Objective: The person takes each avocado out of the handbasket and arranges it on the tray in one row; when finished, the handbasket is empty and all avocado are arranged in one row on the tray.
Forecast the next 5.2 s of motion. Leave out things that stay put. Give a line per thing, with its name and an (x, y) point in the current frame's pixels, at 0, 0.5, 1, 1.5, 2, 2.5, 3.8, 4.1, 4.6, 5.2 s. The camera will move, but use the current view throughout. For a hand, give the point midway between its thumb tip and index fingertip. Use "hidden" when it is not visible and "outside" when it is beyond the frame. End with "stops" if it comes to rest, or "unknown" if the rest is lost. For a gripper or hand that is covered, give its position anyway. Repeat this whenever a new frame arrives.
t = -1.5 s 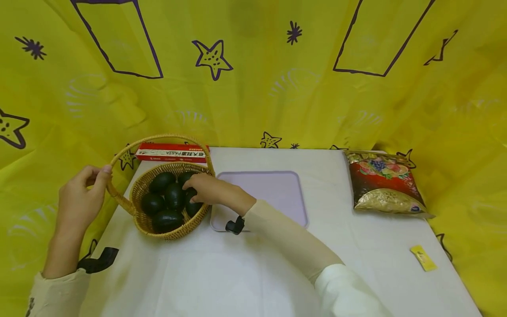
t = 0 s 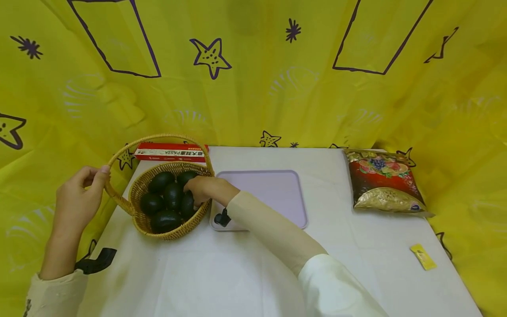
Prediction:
dark green avocado: (189, 204) (189, 205) (189, 204) (189, 201) (188, 188) (208, 179) (235, 172) (234, 173) stops
right hand: (191, 200) (193, 201) (192, 202) (189, 198) (189, 188) (210, 179) (239, 170) (239, 172) stops

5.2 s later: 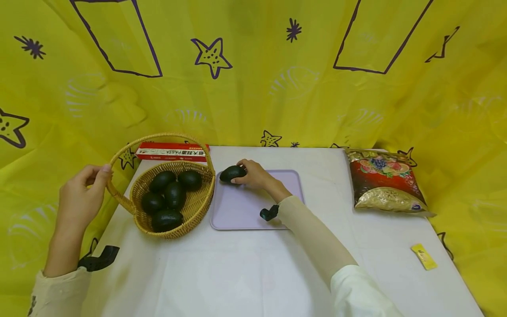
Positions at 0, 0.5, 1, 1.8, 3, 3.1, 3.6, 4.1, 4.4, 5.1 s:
right hand: (238, 173) (237, 174) (238, 173) (237, 165) (195, 187) (193, 188) (185, 185) (187, 179) (188, 181) (192, 181)

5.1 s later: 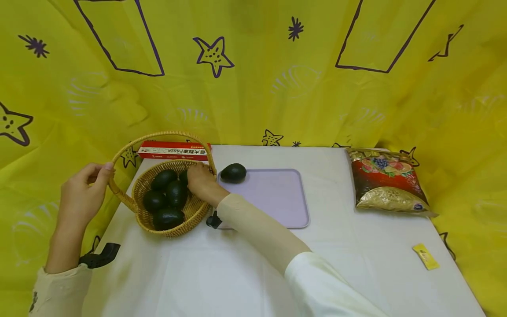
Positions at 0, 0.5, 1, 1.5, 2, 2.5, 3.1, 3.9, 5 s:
dark green avocado: (185, 179) (184, 179) (184, 179) (184, 178) (184, 174) (182, 177) (195, 182) (247, 174) (264, 173)
right hand: (194, 180) (193, 180) (193, 180) (195, 178) (192, 177) (185, 176) (202, 179) (253, 173) (271, 171)

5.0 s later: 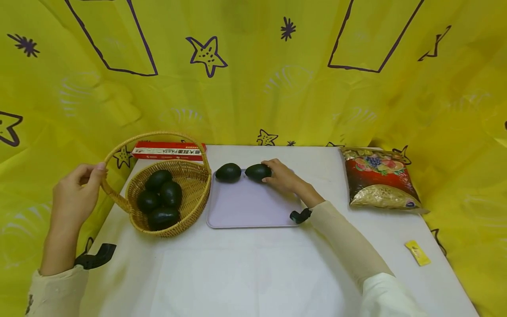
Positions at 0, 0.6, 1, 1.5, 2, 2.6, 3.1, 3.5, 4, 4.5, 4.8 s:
right hand: (265, 171) (264, 171) (264, 172) (262, 171) (253, 167) (222, 180) (187, 193) (169, 204) (161, 212) (163, 218) (164, 215)

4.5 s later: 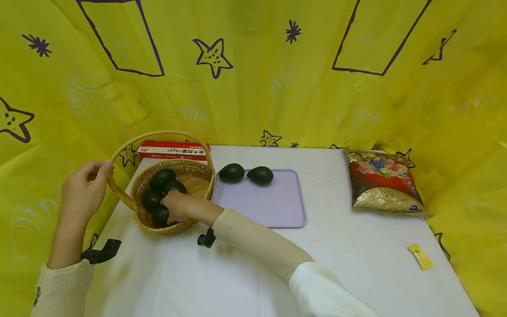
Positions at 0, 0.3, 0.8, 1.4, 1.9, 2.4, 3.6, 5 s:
dark green avocado: (162, 217) (163, 216) (162, 216) (161, 215) (173, 200) (203, 184) (293, 168) (289, 175)
right hand: (167, 216) (168, 213) (166, 212) (165, 212) (178, 197) (206, 182) (300, 167) (297, 172)

